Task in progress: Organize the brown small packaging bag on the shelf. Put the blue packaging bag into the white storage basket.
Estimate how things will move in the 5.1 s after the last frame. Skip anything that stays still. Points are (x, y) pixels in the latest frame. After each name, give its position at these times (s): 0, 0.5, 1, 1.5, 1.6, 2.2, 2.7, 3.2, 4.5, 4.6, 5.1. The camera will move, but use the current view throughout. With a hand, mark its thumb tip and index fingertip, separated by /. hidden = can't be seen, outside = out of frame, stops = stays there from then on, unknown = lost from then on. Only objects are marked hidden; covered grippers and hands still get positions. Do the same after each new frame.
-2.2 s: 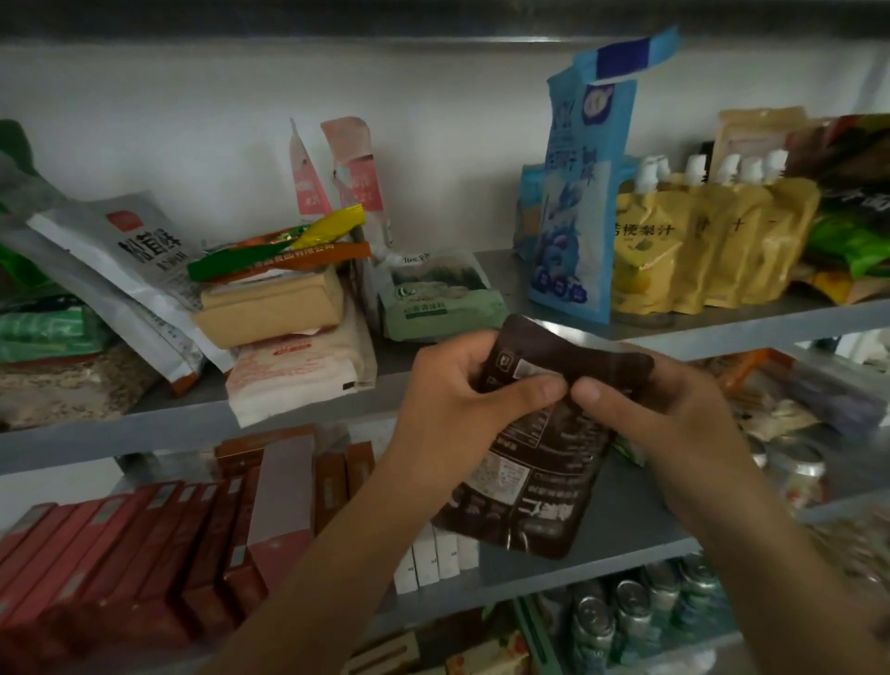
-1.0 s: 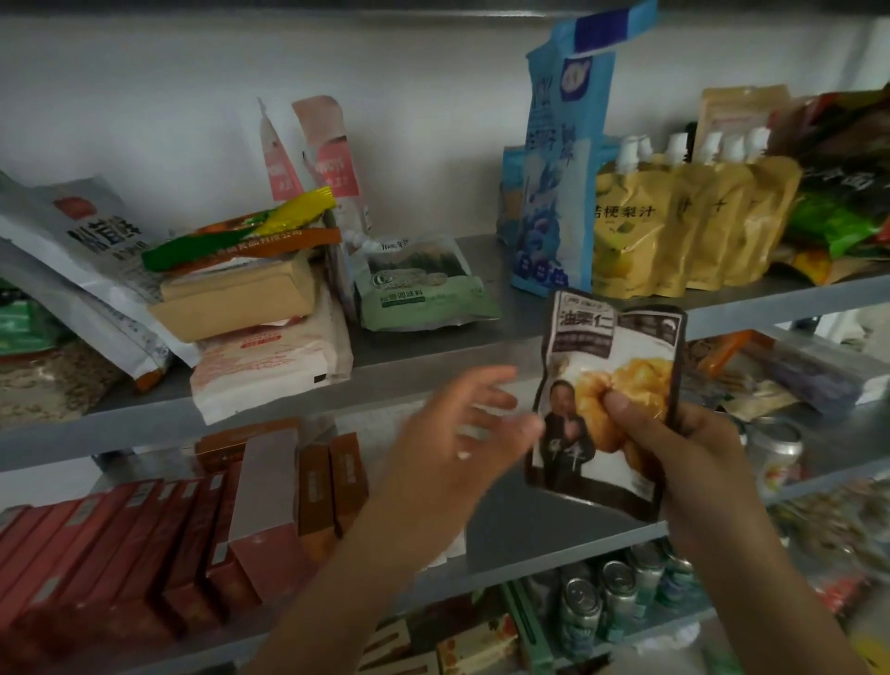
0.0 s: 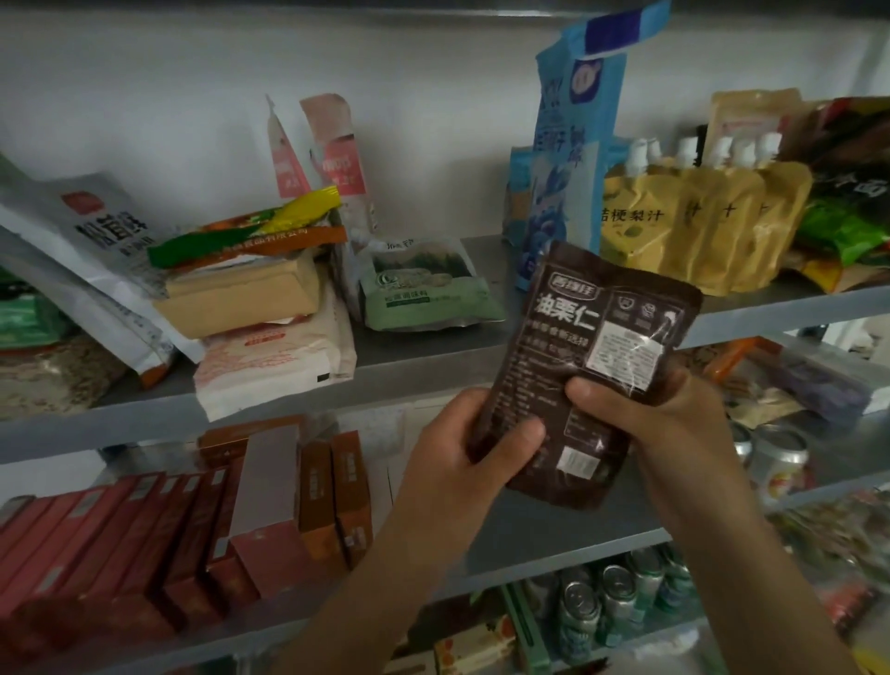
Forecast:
small brown chestnut snack bag: (584, 376) (568, 358) (588, 337) (517, 173) (494, 151) (446, 168) (420, 194) stops
blue ZHIYOU dried blueberry bag: (570, 160) (570, 160) (570, 160) (570, 160) (570, 160) (570, 160) (570, 160) (570, 160) (690, 308) (667, 383) (570, 560)
left hand: (543, 404)/(544, 405) (535, 411)/(595, 452) (524, 409)/(521, 384) (461, 310)/(436, 288) (463, 307)/(436, 288) (462, 298)/(437, 280) (458, 300)/(437, 278) (459, 301)/(435, 281) (563, 450)/(536, 364) (543, 495)/(548, 419) (532, 482)/(557, 543)
right hand: (571, 406)/(577, 358) (596, 381)/(558, 337) (604, 338)/(574, 306) (508, 186)/(522, 207) (489, 157)/(498, 173) (448, 171)/(445, 173) (441, 215)/(431, 207) (484, 214)/(472, 192) (679, 443)/(678, 420) (674, 501)/(672, 487) outside/(659, 593)

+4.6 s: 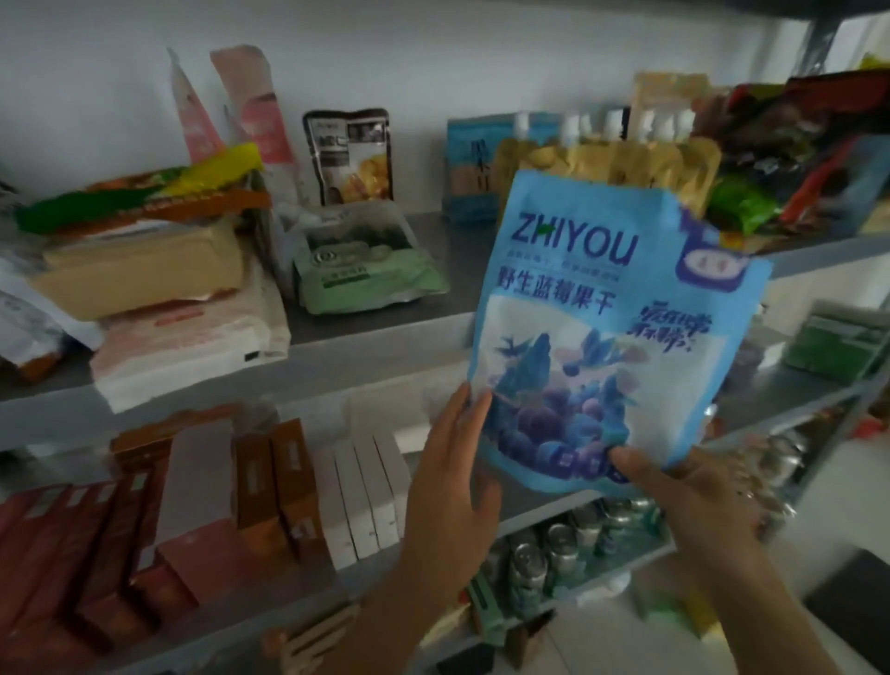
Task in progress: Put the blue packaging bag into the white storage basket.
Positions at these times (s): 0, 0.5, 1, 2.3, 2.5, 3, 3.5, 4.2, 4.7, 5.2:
blue ZHIYOU dried blueberry bag: (605, 334) (525, 514) (502, 546) (710, 657) (820, 666) outside outside outside outside outside
left hand: (491, 462)/(494, 387) (480, 450)/(506, 507) (477, 533)/(482, 525) (682, 619)/(654, 607) (754, 617)/(735, 562) outside outside outside outside outside
right hand: (610, 454)/(609, 441) (620, 615)/(599, 541) (617, 607)/(565, 548) outside/(745, 648) outside/(860, 657) outside outside outside outside outside

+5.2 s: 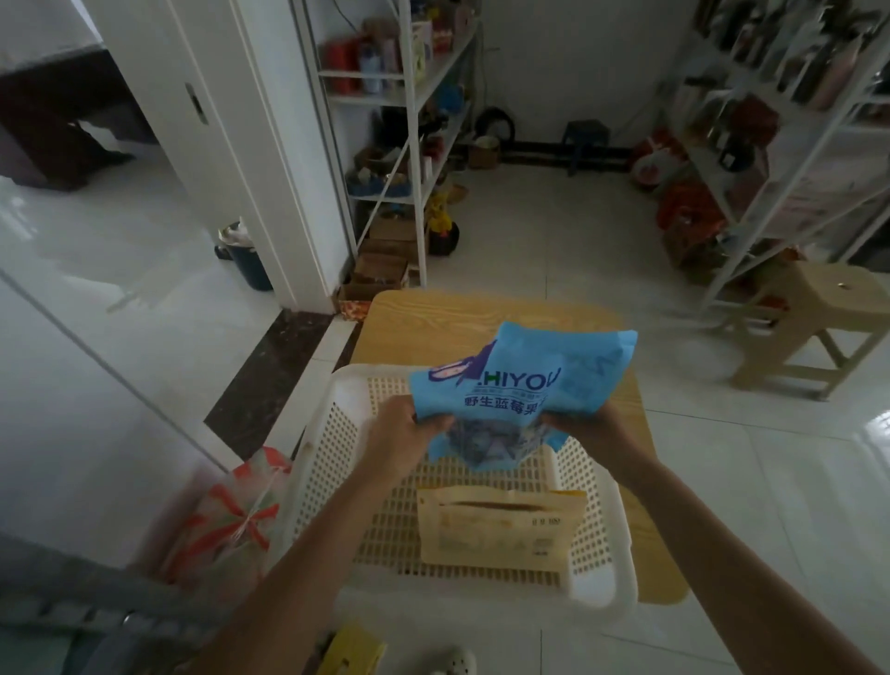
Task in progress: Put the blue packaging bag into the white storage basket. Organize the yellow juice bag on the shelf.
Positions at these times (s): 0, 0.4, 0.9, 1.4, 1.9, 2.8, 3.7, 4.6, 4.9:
blue ZHIYOU dried blueberry bag: (512, 394) (505, 460) (502, 472) (502, 472) hidden hidden hidden hidden hidden
left hand: (450, 415)/(449, 393) (446, 463)/(448, 451) (391, 537)/(352, 524) unknown
right hand: (539, 419)/(542, 397) (544, 463)/(541, 451) (558, 464)/(572, 395) outside unknown

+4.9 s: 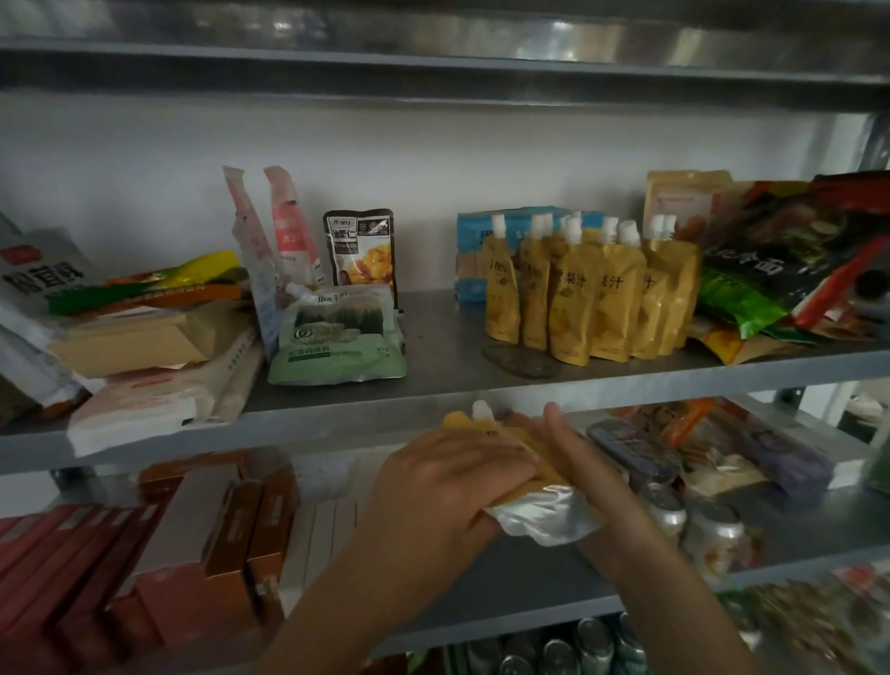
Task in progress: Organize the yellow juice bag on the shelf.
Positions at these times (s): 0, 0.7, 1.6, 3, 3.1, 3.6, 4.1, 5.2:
yellow spouted pear juice pouch: (526, 476) (458, 522) (473, 506) (476, 463) (478, 459) (446, 356) (438, 265) (426, 280)
left hand: (527, 496)/(541, 477) (452, 454)/(455, 458) (478, 529)/(484, 511) (472, 548)/(408, 455) (484, 544)/(431, 447) (428, 402)/(425, 416) (379, 357)/(366, 334) (374, 356)/(369, 334)
right hand: (537, 411)/(492, 430) (454, 550)/(439, 540) (545, 461)/(550, 408) (488, 417)/(486, 388) (479, 423)/(479, 390) (443, 355)/(445, 319) (435, 261)/(448, 242) (487, 282)/(478, 274)

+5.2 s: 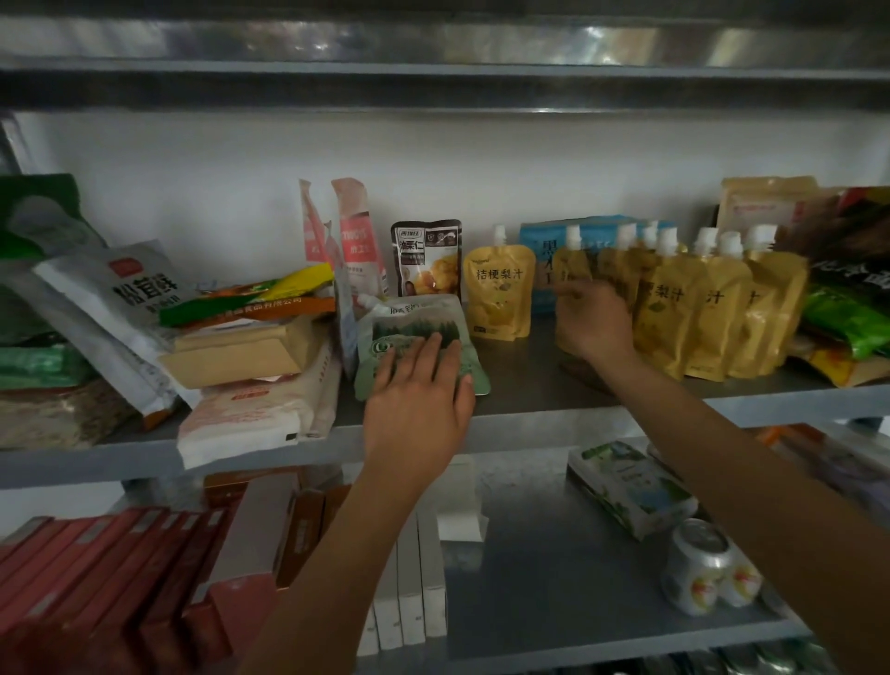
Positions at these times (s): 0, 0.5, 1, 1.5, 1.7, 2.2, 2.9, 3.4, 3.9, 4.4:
yellow spouted pear juice pouch: (570, 295) (603, 359) (626, 551) (591, 595) (613, 599) (590, 548) (635, 639) (615, 569) (619, 617) (650, 581)
left hand: (460, 372)/(448, 348) (498, 401)/(470, 314) (659, 559)/(631, 542) (587, 530)/(570, 512) (552, 514)/(556, 478) (570, 597)/(581, 588) outside/(651, 646) (577, 602)/(564, 536) (632, 654)/(625, 619) (652, 640)/(626, 553)
right hand: (567, 296)/(554, 287) (625, 330)/(599, 306) (655, 504)/(619, 562) (583, 637)/(553, 608) (597, 618)/(579, 607) (694, 511)/(585, 546) (611, 575)/(594, 556) (611, 534)/(601, 507) (612, 550)/(586, 536) (621, 550)/(640, 482)

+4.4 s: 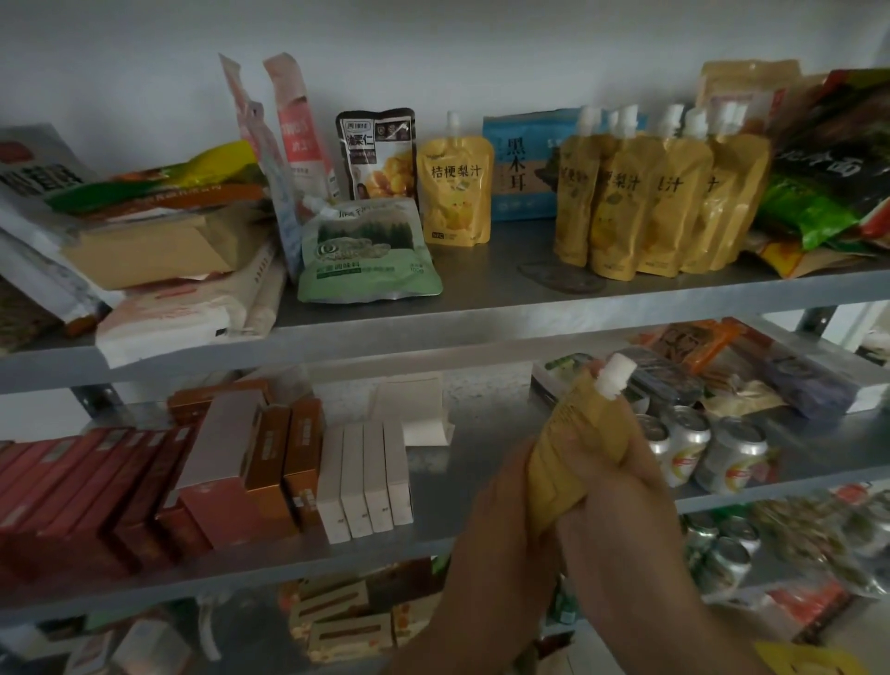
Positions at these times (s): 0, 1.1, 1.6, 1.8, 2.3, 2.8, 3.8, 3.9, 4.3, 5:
yellow spouted pear juice pouch: (577, 448) (523, 179) (464, 200) stops
yellow spouted pear juice pouch: (622, 209) (622, 209) (622, 209) (622, 209) (622, 209) (625, 205) (539, 409) (539, 417) (552, 468) (545, 521)
left hand: (579, 501)/(562, 431) (418, 265)/(399, 228) (418, 274)/(401, 255) (417, 273)/(399, 252) (419, 272)/(400, 253) (418, 272)/(401, 257) (542, 362)/(584, 343) (542, 370)/(578, 352) (549, 417)/(579, 394) (561, 554)/(585, 525)
right hand: (556, 427)/(579, 367) (537, 147)/(532, 141) (457, 186)/(466, 178) (465, 191)/(474, 177) (515, 209)/(534, 166) (609, 230)/(654, 208) (559, 439)/(520, 404) (553, 472)/(507, 427) (573, 537)/(521, 495) (554, 477)/(511, 441)

